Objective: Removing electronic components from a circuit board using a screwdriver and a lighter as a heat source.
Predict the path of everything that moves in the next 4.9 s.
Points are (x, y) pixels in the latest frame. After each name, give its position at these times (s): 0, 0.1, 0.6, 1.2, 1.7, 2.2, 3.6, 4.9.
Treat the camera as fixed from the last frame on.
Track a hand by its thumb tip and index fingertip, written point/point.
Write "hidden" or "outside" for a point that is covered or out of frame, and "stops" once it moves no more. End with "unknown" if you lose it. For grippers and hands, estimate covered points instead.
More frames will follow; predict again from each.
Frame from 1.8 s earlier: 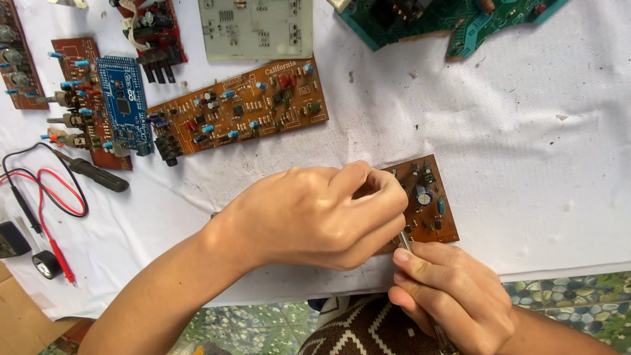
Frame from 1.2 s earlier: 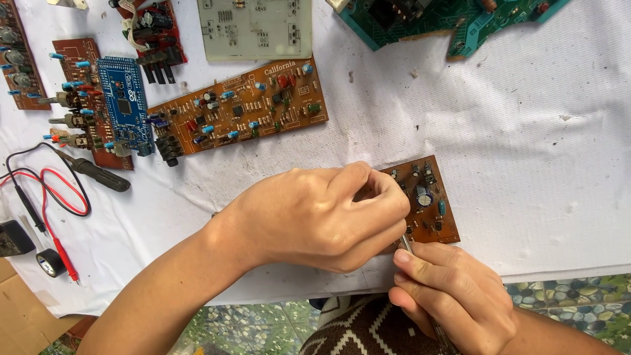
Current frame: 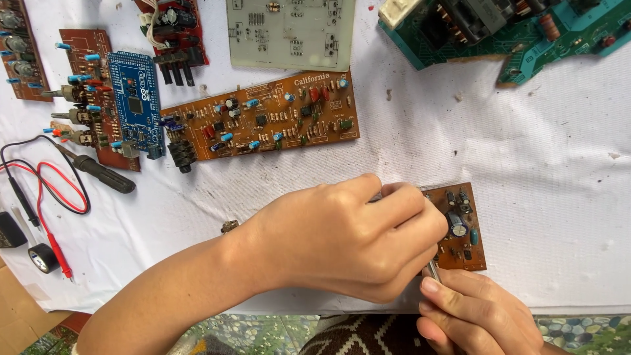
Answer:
clear tester screwdriver with brass cap: (436, 278) (436, 277) (437, 276) (499, 340) (478, 336) outside (465, 254) hidden
small brown circuit board with capacitors: (452, 232) (452, 231) (459, 230) (425, 261) (428, 267) (382, 288) (374, 280) (377, 269)
left hand: (420, 226)/(381, 250) (424, 233)/(384, 250) (443, 248)/(398, 248) (400, 228)/(429, 222) (403, 204)/(390, 244) (359, 233)/(352, 264) (354, 222)/(345, 257) (359, 231)/(349, 255)
right hand: (422, 315)/(422, 308) (422, 318)/(422, 308) (424, 322)/(424, 309) outside/(470, 338) (451, 352)/(454, 332) outside (408, 269)/(417, 220) (534, 223)/(513, 176)

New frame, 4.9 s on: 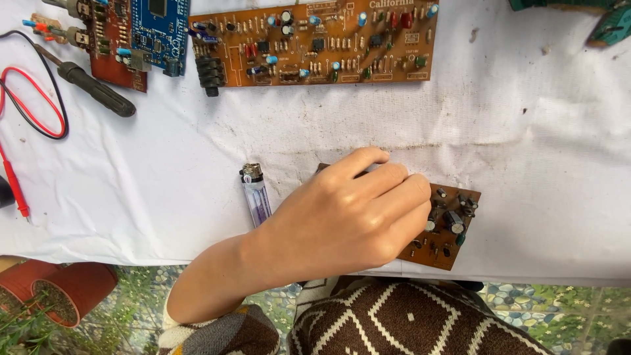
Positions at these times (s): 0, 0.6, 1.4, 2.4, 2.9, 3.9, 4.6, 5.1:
clear tester screwdriver with brass cap: hidden (551, 249) (550, 253) (557, 235) (544, 293) (536, 275) (532, 291) (518, 302)
small brown circuit board with capacitors: (433, 227) (429, 222) (434, 225) (416, 239) (422, 236) (428, 229) (434, 230) (433, 235)
left hand: (418, 186)/(398, 212) (416, 182)/(394, 213) (421, 178)/(391, 212) (414, 184)/(402, 216) (416, 176)/(402, 214) (417, 169)/(401, 207) (421, 179)/(393, 218) (419, 181)/(391, 220)
right hand: (550, 209)/(535, 164) (541, 257)/(524, 247) (507, 252)/(488, 247) (521, 242)/(502, 217) (506, 305)/(504, 254) (523, 288)/(506, 244) (516, 303)/(498, 256) (486, 319)/(489, 278)

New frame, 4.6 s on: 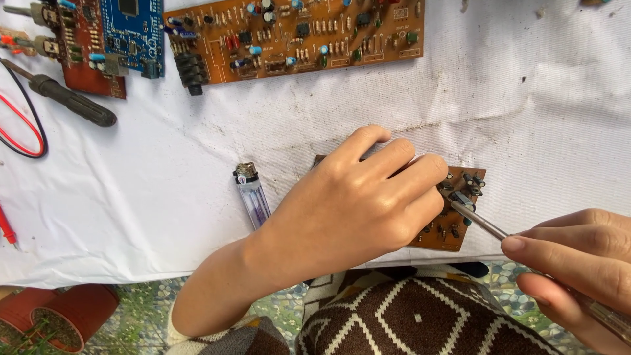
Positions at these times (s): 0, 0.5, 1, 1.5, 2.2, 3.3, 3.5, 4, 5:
clear tester screwdriver with brass cap: (544, 269) (533, 283) (531, 284) (548, 257) (542, 270) (534, 281) (554, 262) (555, 237) (565, 209)
small brown circuit board with capacitors: (442, 217) (441, 222) (447, 222) (443, 211) (446, 208) (447, 217) (445, 217) (446, 210) (451, 207)
left hand: (422, 166)/(398, 209) (421, 168)/(396, 212) (425, 172)/(403, 213) (429, 179)/(402, 209) (434, 180)/(403, 210) (435, 186)/(402, 214) (432, 187)/(397, 215) (431, 187)/(393, 220) (436, 183)/(397, 219)
right hand: (529, 283)/(506, 237) (501, 303)/(500, 261) (502, 305)/(495, 263) (533, 279)/(513, 238) (531, 298)/(518, 252) (519, 307)/(508, 263) (530, 279)/(514, 241) (589, 247)/(543, 226) (620, 212)/(557, 203)

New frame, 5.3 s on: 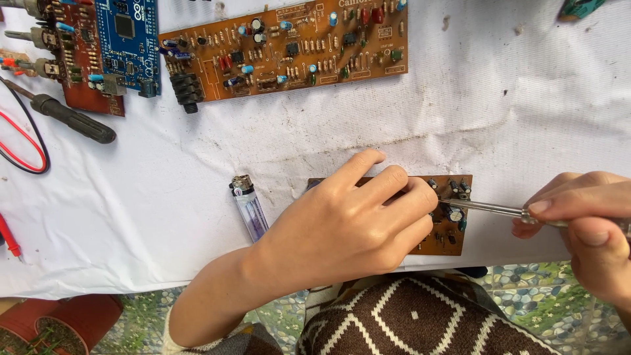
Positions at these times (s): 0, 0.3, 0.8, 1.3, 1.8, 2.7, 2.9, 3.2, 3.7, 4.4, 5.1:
clear tester screwdriver with brass cap: (547, 217) (549, 220) (547, 234) (539, 233) (565, 218) (561, 160) (548, 147) (566, 212) (585, 272) (581, 296) (575, 271)
small brown circuit board with capacitors: (436, 223) (436, 227) (436, 228) (433, 229) (419, 256) (410, 241) (409, 237) (412, 240) (414, 238) (418, 232) (417, 239)
left hand: (414, 193)/(389, 227) (417, 193)/(390, 227) (417, 193)/(391, 226) (414, 193)/(391, 226) (413, 204)/(402, 232) (421, 191)/(424, 205) (416, 183)/(420, 204) (414, 198)/(430, 208) (426, 200)/(434, 216) (421, 196)/(441, 206) (417, 200)/(438, 214)
right hand: (595, 218)/(533, 212) (575, 229)/(524, 212) (547, 247)/(497, 217) (538, 239)/(497, 210) (578, 208)/(534, 208) (592, 130)/(543, 143) (580, 116)/(533, 131) (579, 198)/(525, 203) (613, 268)/(527, 263) (623, 290)/(558, 283) (608, 270)/(536, 259)

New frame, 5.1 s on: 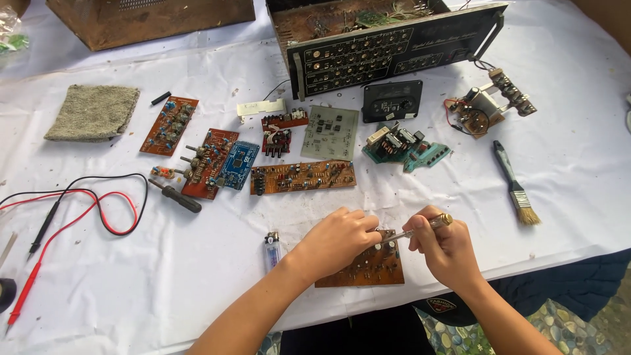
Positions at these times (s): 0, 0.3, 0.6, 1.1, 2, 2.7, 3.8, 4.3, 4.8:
clear tester screwdriver with brass cap: (416, 230) (421, 233) (420, 230) (425, 225) (431, 234) (433, 226) (435, 230) (431, 224) (430, 226)
small brown circuit board with capacitors: (365, 261) (364, 262) (366, 263) (381, 250) (382, 233) (384, 235) (384, 236) (384, 235) (382, 230)
left hand: (360, 235)/(371, 240) (361, 236)/(369, 242) (363, 236)/(368, 242) (364, 229)/(364, 241) (370, 219)/(364, 235) (370, 221)/(366, 233) (376, 223)/(368, 234) (369, 219)/(367, 233) (370, 217)/(364, 232)
right hand: (418, 218)/(407, 236) (421, 220)/(407, 235) (423, 218)/(410, 232) (424, 209)/(414, 226) (429, 226)/(418, 238) (435, 214)/(422, 228) (441, 218)/(425, 233) (432, 211)/(418, 227) (432, 209)/(421, 230)

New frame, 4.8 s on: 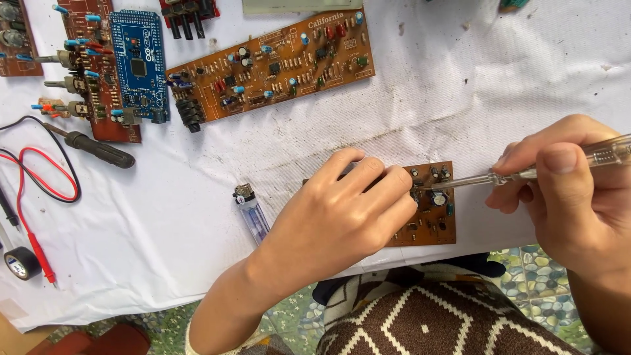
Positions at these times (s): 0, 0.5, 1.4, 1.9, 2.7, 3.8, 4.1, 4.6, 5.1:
clear tester screwdriver with brass cap: (532, 173) (535, 174) (521, 168) (514, 169) (510, 174) (524, 196) (523, 187) (535, 210) (511, 207)
small brown circuit board with capacitors: (419, 209) (419, 207) (398, 235) (393, 234) (386, 232) (383, 237) (387, 235) (404, 213) (381, 238)
left hand: (395, 177)/(380, 212) (395, 177)/(380, 213) (400, 194)/(402, 200) (395, 194)/(395, 206) (395, 195)/(400, 198) (390, 195)/(376, 214) (377, 179)/(371, 213) (379, 166)/(374, 199) (377, 196)/(371, 219)
right hand: (555, 141)/(507, 168) (569, 149)/(518, 166) (567, 138)/(501, 154) (567, 140)/(499, 157) (555, 148)/(492, 161) (554, 176)/(495, 188) (554, 169)/(507, 180) (594, 221)/(553, 214) (531, 189)/(486, 200)

